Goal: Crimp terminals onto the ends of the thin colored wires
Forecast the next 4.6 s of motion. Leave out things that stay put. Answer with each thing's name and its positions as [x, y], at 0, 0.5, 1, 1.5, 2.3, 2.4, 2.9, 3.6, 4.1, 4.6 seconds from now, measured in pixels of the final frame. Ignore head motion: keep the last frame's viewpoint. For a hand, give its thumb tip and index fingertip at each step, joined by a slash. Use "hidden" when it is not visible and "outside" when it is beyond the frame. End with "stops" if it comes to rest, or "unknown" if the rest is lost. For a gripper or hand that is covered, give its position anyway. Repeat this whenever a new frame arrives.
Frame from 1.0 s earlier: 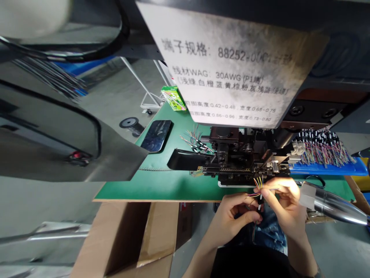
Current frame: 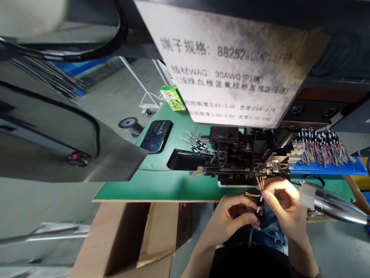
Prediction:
left hand: [263, 219]/[259, 217] [265, 205]/[261, 206] [262, 211]/[260, 211] [260, 203]/[259, 203] [259, 213]/[257, 212] [260, 209]/[259, 208] [257, 203]/[259, 201] [255, 205]/[258, 204] [255, 202]/[259, 200] [256, 205]/[259, 207]
right hand: [262, 190]/[261, 194] [262, 183]/[260, 180] [262, 187]/[259, 188] [261, 183]/[259, 182] [261, 190]/[262, 193] [262, 188]/[262, 187] [260, 182]/[257, 180] [261, 186]/[258, 185] [259, 181]/[258, 180] [261, 188]/[260, 191]

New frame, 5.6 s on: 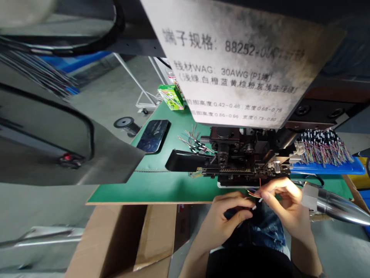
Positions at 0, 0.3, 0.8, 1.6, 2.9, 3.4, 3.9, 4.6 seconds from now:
black cable with thin colored wires: [258, 200] [259, 192] [258, 191] [348, 210] [303, 143] hidden hidden hidden
black cable with thin colored wires: hidden hidden hidden hidden hidden hidden [183, 162] [234, 225]
left hand: [254, 209]/[258, 212] [253, 198]/[260, 197] [250, 197]/[258, 196] [276, 223]/[275, 222] [194, 173]/[197, 172] unknown
right hand: [261, 192]/[260, 195] [261, 183]/[257, 180] [260, 182]/[256, 180] [343, 204]/[339, 195] [313, 131]/[308, 139] unknown

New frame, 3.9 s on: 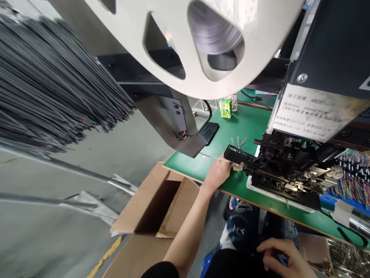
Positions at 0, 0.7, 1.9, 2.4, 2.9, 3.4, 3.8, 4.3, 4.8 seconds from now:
black cable with thin colored wires: [223, 157] [260, 215] [294, 226] [287, 224] [284, 220] stops
left hand: [227, 164]/[232, 166] [271, 228]/[253, 228] [290, 219]/[287, 219] [293, 219]/[281, 219] [289, 210]/[278, 212] [284, 200]/[281, 203] [292, 214]/[281, 217] [288, 204]/[280, 209] [290, 215]/[284, 215]
right hand: [258, 255]/[253, 250] [258, 237]/[260, 226] [292, 227]/[284, 225] [287, 223]/[281, 221] [283, 224]/[281, 223] [283, 224]/[277, 215] [279, 221]/[278, 216] [277, 221]/[279, 219] [279, 223]/[280, 218]

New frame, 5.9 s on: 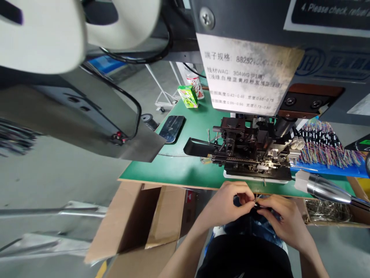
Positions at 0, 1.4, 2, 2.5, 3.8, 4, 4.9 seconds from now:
black cable with thin colored wires: [256, 205] [260, 194] [263, 188] stops
left hand: [253, 202]/[252, 207] [273, 210]/[262, 201] [276, 200]/[267, 197] [275, 197]/[267, 193] [269, 192]/[266, 192] [267, 192]/[266, 192] [275, 195]/[267, 195]
right hand: [259, 207]/[254, 208] [264, 192]/[261, 188] [263, 177]/[259, 176] [262, 173]/[258, 171] [261, 173]/[259, 170] [261, 174]/[258, 171] [264, 173]/[259, 172]

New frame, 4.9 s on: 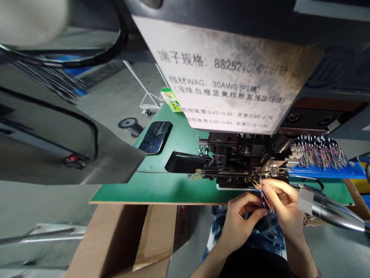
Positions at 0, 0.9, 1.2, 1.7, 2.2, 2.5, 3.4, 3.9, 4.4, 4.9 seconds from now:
black cable with thin colored wires: [262, 199] [259, 203] [262, 200] [260, 199] [258, 201] [259, 200] [259, 200] [256, 208] [258, 201] [258, 200]
left hand: [275, 212]/[266, 210] [270, 222]/[261, 217] [273, 215]/[265, 213] [270, 217]/[262, 212] [266, 217]/[259, 212] [266, 215]/[260, 212] [264, 214]/[260, 211] [261, 224]/[258, 221] [263, 215]/[259, 213] [261, 216]/[258, 213]
right hand: [262, 185]/[256, 183] [260, 191]/[258, 189] [260, 187]/[256, 183] [260, 186]/[256, 183] [258, 188]/[256, 186] [259, 187]/[257, 184] [259, 185]/[255, 183] [259, 193]/[258, 198] [261, 186]/[256, 183] unknown

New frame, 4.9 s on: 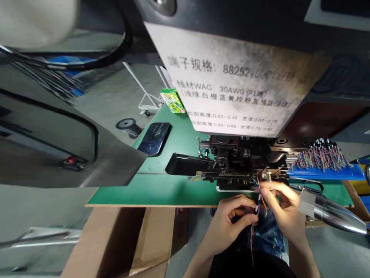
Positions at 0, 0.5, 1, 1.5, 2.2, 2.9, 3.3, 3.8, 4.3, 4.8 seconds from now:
black cable with thin colored wires: [258, 202] [259, 202] [259, 199] [260, 212] [258, 209] [258, 200] [255, 209] [255, 200] stops
left hand: [262, 218]/[259, 216] [260, 212]/[259, 212] [259, 209]/[259, 207] [257, 215]/[261, 220] [259, 217]/[258, 218] [256, 206]/[256, 207] [254, 218]/[254, 218] [252, 208]/[254, 207] stops

